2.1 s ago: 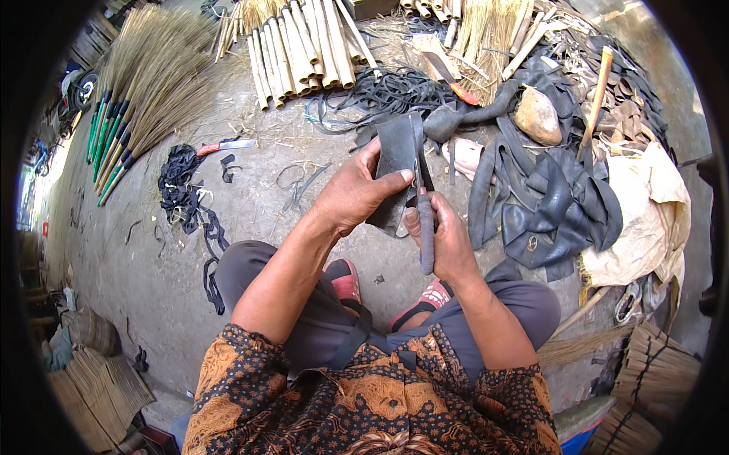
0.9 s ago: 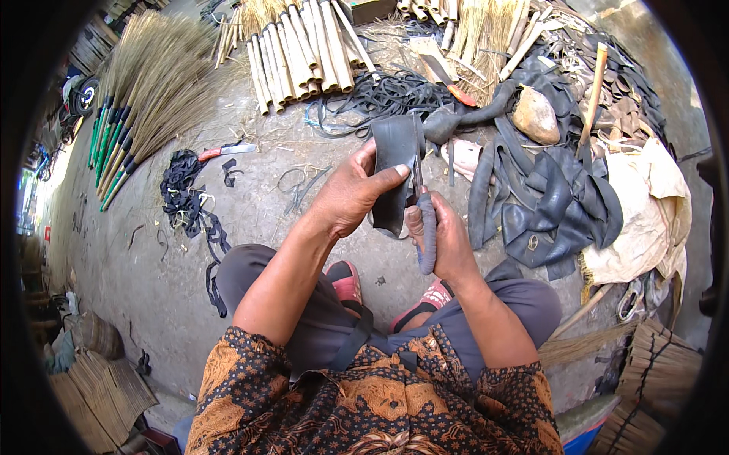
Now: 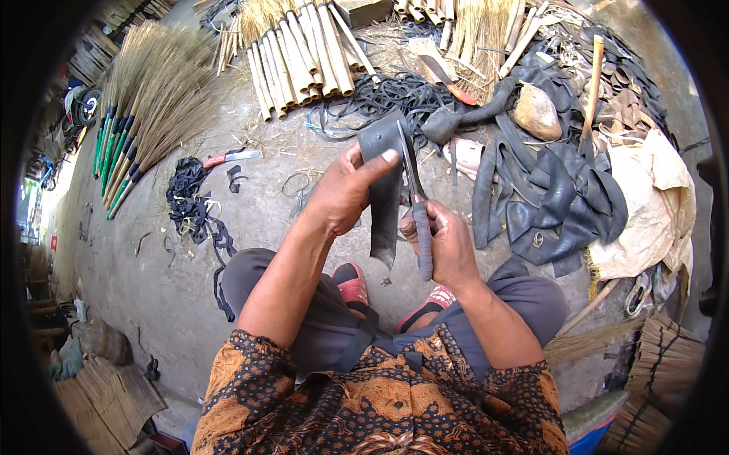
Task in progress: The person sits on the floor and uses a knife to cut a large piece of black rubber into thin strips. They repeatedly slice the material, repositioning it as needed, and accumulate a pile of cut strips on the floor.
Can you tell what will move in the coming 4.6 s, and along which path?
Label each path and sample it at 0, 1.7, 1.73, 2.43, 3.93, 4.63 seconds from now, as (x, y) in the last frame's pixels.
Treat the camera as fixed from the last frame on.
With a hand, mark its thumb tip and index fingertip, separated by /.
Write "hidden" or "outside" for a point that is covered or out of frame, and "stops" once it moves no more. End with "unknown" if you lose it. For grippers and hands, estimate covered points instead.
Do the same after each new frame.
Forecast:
large shears with grey wrapped handles: (418, 201) (406, 203) (405, 203) (401, 207) (465, 182) (475, 169)
long piece of black rubber: (383, 159) (379, 156) (377, 154) (376, 161) (428, 174) (394, 160)
left hand: (396, 159)/(394, 143) (390, 168)/(387, 143) (387, 163)/(383, 139) (383, 161)/(380, 134) (422, 190)/(413, 165) (397, 157)/(401, 151)
right hand: (396, 227)/(406, 210) (390, 229)/(416, 214) (390, 229)/(415, 213) (383, 236)/(414, 221) (430, 205)/(444, 191) (460, 176)/(457, 192)

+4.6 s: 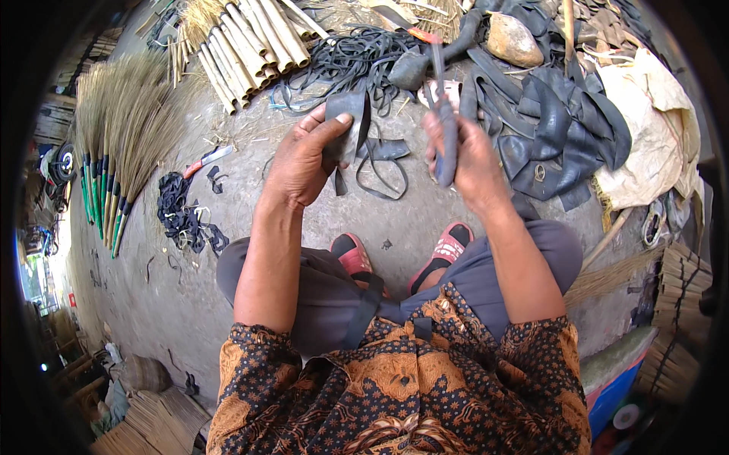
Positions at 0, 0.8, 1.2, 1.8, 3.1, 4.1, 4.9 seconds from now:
large shears with grey wrapped handles: (443, 108) (380, 162) (377, 157) (387, 149) (387, 151) (385, 148) (382, 157)
long piece of black rubber: (346, 121) (322, 99) (323, 99) (348, 109) (348, 115) (352, 116) (345, 117)
left hand: (347, 117)/(353, 109) (340, 116)/(336, 103) (346, 123)/(342, 110) (367, 130)/(366, 107) (365, 123)/(366, 100) (362, 128)/(358, 97) (347, 119)/(344, 95)
right hand: (426, 121)/(428, 138) (376, 188)/(373, 183) (367, 178)/(375, 180) (368, 170)/(382, 167) (369, 179)/(381, 162) (367, 176)/(382, 157) (370, 187)/(377, 171)

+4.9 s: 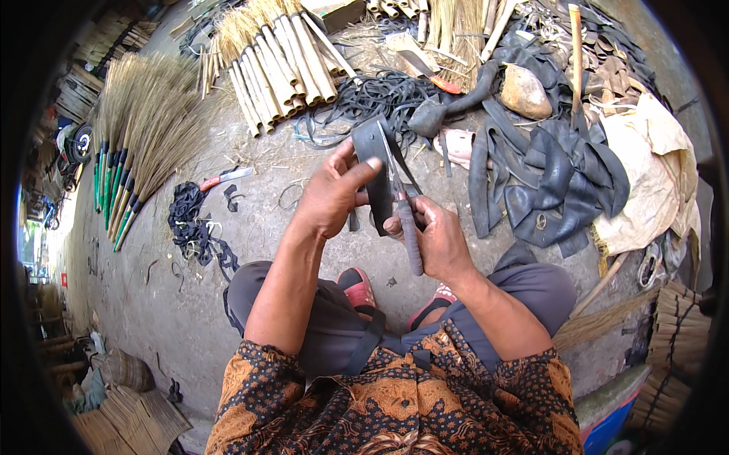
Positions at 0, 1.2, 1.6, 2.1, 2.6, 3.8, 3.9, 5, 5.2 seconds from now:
large shears with grey wrapped handles: (402, 199) (394, 202) (391, 202) (390, 206) (388, 207) (411, 195) (410, 192) (415, 181) (404, 200)
long piece of black rubber: (374, 159) (363, 156) (365, 157) (364, 159) (363, 171) (383, 191) (377, 182) (366, 155) (340, 137)
left hand: (376, 162)/(374, 139) (371, 168)/(364, 141) (375, 175)/(374, 149) (371, 171)/(373, 152) (368, 165)/(371, 146) (391, 194)/(394, 172) (383, 183)/(381, 160) (368, 159)/(374, 149) (353, 149)/(353, 142)
right hand: (389, 224)/(396, 211) (381, 231)/(405, 212) (376, 230)/(409, 213) (374, 234)/(407, 213) (375, 235)/(407, 217) (391, 218)/(406, 206) (391, 222)/(405, 202) (406, 198)/(408, 201) (391, 226)/(397, 216)

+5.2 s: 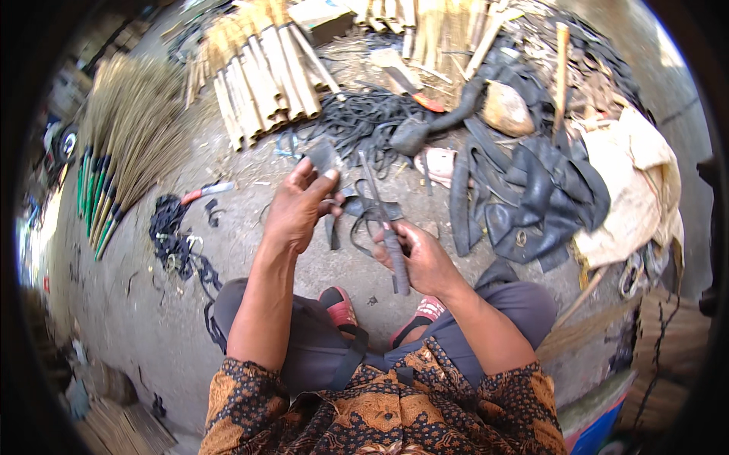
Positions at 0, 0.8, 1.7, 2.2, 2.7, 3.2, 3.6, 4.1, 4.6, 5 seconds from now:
long piece of black rubber: (323, 159) (339, 162) (359, 176) (365, 183) (359, 184) (352, 186) (348, 189) (359, 195) (356, 189) (337, 170)
left hand: (337, 173)/(336, 165) (352, 182)/(352, 176) (369, 196)/(373, 174) (374, 201)/(375, 169) (369, 196)/(375, 173) (355, 187)/(362, 173) (348, 182)/(355, 167) (361, 193)/(365, 173) (359, 196)/(362, 175) (348, 191)/(350, 171)

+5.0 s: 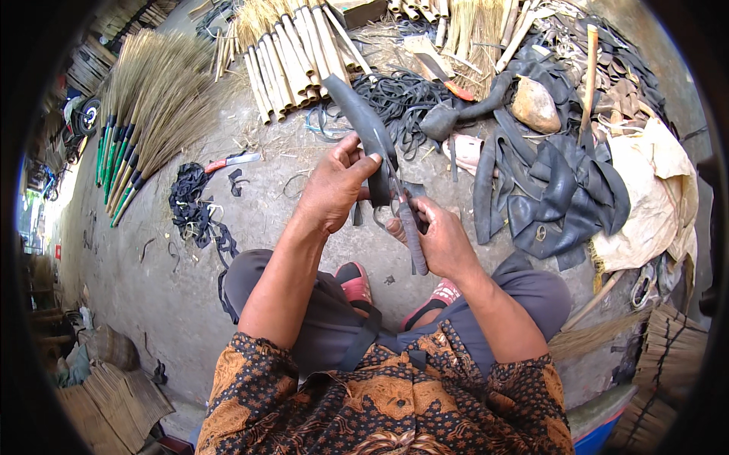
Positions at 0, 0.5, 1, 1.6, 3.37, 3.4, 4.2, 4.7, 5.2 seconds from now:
large shears with grey wrapped handles: (403, 202) (397, 207) (402, 205) (400, 206) (493, 161) (500, 161) (426, 184) (410, 197) (412, 198)
long piece of black rubber: (370, 139) (363, 142) (376, 154) (377, 156) (441, 181) (447, 180) (376, 144) (378, 135) (381, 140)
left hand: (381, 159)/(383, 142) (376, 152)/(376, 133) (380, 155)/(383, 138) (379, 153)/(385, 139) (431, 193)/(431, 188) (432, 199)/(430, 201) (377, 152)/(371, 143) (386, 152)/(377, 137) (388, 156)/(392, 144)
right hand: (392, 227)/(405, 211) (385, 231)/(407, 220) (391, 229)/(414, 216) (385, 227)/(414, 219) (454, 175)/(463, 170) (467, 169)/(475, 165) (415, 198)/(417, 208) (402, 214)/(400, 219) (396, 211)/(403, 218)

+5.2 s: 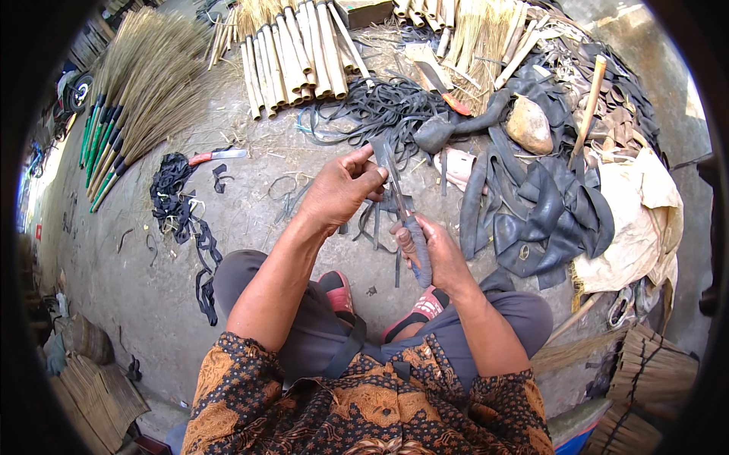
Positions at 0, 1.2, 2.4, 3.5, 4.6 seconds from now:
long piece of black rubber: (382, 155) (391, 174) (385, 170) (385, 176) (383, 165)

